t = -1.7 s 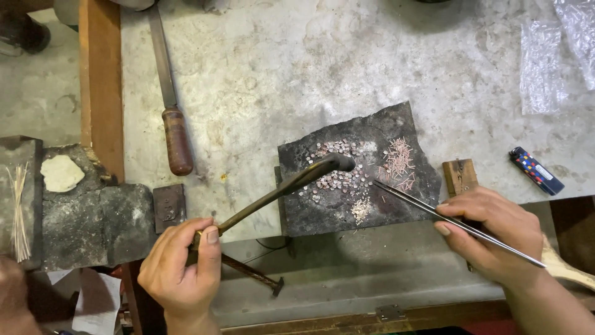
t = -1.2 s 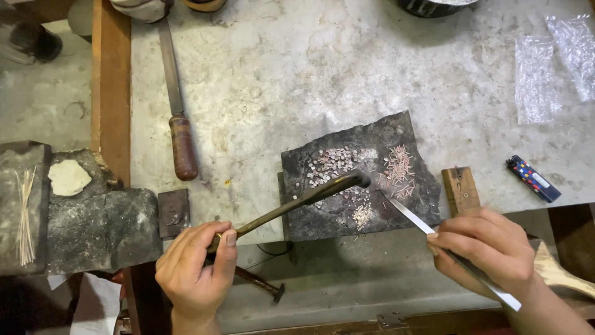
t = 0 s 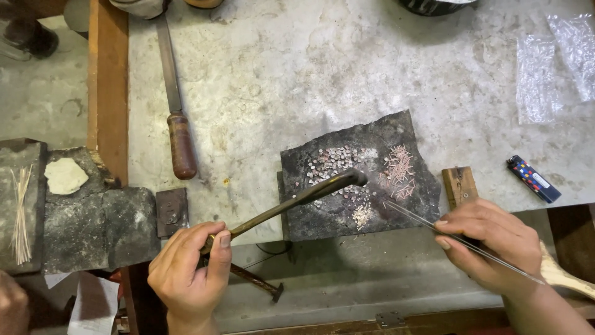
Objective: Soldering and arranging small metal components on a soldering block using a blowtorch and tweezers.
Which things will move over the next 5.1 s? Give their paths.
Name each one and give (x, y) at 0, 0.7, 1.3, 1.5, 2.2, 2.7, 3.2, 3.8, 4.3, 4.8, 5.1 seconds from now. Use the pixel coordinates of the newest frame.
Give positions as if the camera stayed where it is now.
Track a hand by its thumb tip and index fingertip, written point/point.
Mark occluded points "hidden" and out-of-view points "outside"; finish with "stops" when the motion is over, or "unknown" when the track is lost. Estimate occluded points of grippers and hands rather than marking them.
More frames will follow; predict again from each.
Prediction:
brass blowtorch: (282, 207) (282, 207) (284, 209) (284, 208) (283, 210) (291, 218) stops
long steel tweezers: (463, 242) (461, 238) (462, 241) (478, 252) (468, 266) (473, 264) (474, 266) (476, 248) (479, 252) (477, 250) (471, 252)
left hand: (226, 232)/(222, 227) (225, 231)/(220, 227) (228, 233)/(224, 227) (228, 232)/(226, 228) (227, 234)/(223, 229) (239, 237)/(235, 232) (235, 239)/(231, 234) stops
right hand: (434, 237)/(437, 226) (433, 233)/(439, 222) (434, 234)/(439, 225) (451, 241)/(458, 236) (444, 257)/(453, 249) (447, 251)/(454, 248) (449, 256)/(455, 249) (457, 241)/(457, 231) (457, 243)/(461, 234) (454, 242)/(459, 233) (446, 244)/(453, 230)

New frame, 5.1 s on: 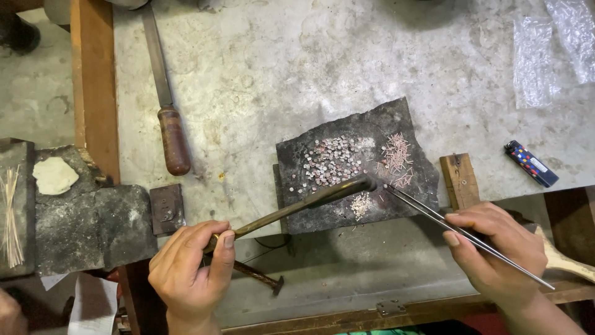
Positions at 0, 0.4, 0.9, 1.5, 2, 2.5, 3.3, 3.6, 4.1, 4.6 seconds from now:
brass blowtorch: (286, 210) (287, 211) (289, 211) (291, 211) (294, 214) (296, 214) (299, 215) stops
left hand: (229, 231)/(227, 228) (232, 231)/(228, 228) (232, 231)/(228, 226) (236, 231)/(231, 226) (239, 231)/(234, 228) (242, 231)/(237, 227) (245, 232)/(239, 226) (249, 230)/(242, 226) stops
right hand: (445, 231)/(452, 218) (447, 235)/(452, 225) (441, 237)/(447, 227) (454, 239)/(459, 229) (451, 239)/(455, 231) stops

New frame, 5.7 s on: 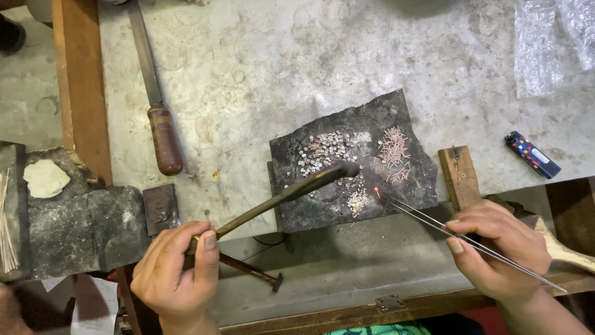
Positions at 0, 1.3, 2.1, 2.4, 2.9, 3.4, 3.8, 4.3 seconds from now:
brass blowtorch: (271, 203) (250, 192) (256, 197) (258, 198) (258, 197) (259, 194) (263, 193) (266, 191)
long steel tweezers: (475, 243) (469, 238) (472, 240) (486, 249) (477, 243) (480, 226) (476, 229) (474, 231)
left hand: (210, 234)/(207, 227) (184, 231)/(188, 228) (189, 235)/(194, 231) (192, 234)/(194, 228) (191, 234)/(195, 229) (197, 228)/(199, 223) (203, 229)/(202, 223) (209, 228)/(207, 223)
right hand: (450, 235)/(454, 225) (448, 233)/(451, 223) (450, 237)/(452, 224) (465, 249)/(459, 233) (455, 236)/(459, 226) (458, 218)/(462, 211) (455, 224)/(458, 213) (450, 225)/(454, 216)

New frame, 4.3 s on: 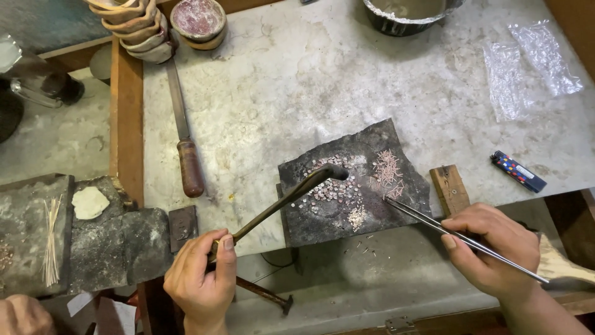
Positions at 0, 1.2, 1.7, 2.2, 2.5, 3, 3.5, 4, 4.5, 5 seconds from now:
brass blowtorch: (276, 206) (288, 220) (284, 216) (277, 213) (278, 213) (298, 220) (305, 223) (306, 223) (307, 222) (290, 217)
long steel tweezers: (466, 239) (465, 245) (458, 238) (453, 233) (448, 230) (470, 235) (467, 236) (471, 236) (483, 231) (476, 231)
left hand: (226, 237)/(224, 235) (240, 242)/(235, 239) (234, 239)/(230, 236) (227, 238)/(222, 236) (229, 237)/(225, 235) (250, 238)/(244, 237) (258, 239)/(253, 238) (261, 238)/(255, 238) (260, 238)/(255, 236) (243, 238)/(237, 234)
right hand: (443, 234)/(447, 226) (445, 239)/(447, 232) (436, 236)/(442, 228) (430, 232)/(432, 224) (426, 230)/(428, 220) (451, 234)/(453, 226) (446, 234)/(450, 225) (451, 233)/(455, 225) (467, 229)/(471, 223) (455, 228)/(457, 220)

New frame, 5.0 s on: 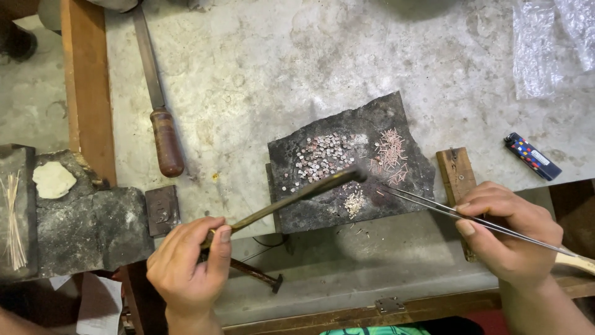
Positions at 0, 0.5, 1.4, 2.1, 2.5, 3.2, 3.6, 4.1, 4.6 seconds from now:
brass blowtorch: (281, 204) (253, 191) (278, 205) stops
long steel tweezers: (483, 223) (451, 212) (470, 231) (466, 222) (464, 220) (457, 216) (460, 219) (457, 216) (480, 204)
left hand: (228, 228)/(222, 222) (188, 226)/(193, 223) (221, 226)/(219, 224) (223, 227)/(221, 224) (222, 226)/(219, 224) (219, 227)/(216, 223) (216, 228)/(214, 223) (217, 227)/(212, 223) (220, 228)/(218, 225)
right hand: (460, 219)/(463, 210) (431, 213)/(437, 201) (448, 227)/(453, 219) (446, 219)/(451, 211) (444, 219)/(446, 209) (440, 218)/(442, 205) (441, 220)/(443, 207) (441, 218)/(443, 201) (455, 205)/(454, 194)

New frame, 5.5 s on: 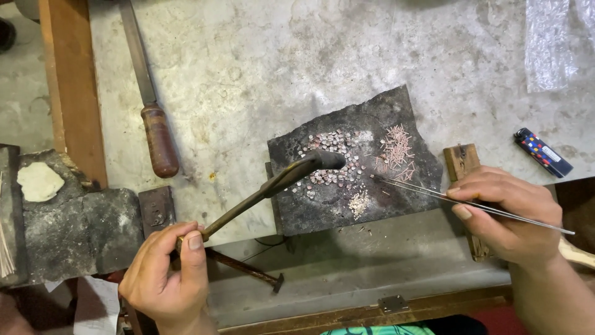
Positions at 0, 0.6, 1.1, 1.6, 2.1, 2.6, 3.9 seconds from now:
brass blowtorch: (258, 196) (266, 202) (267, 202) (273, 205) (294, 216) stops
long steel tweezers: (477, 206) (495, 209) (492, 209) (499, 208) stops
left hand: (189, 231)/(193, 227) (198, 231)/(201, 227) (200, 231)/(202, 228) (208, 231)/(209, 226) (236, 235)/(231, 230) stops
right hand: (455, 206)/(454, 192) (475, 211)/(474, 201) (469, 212)/(468, 200) (478, 211)/(474, 199) stops

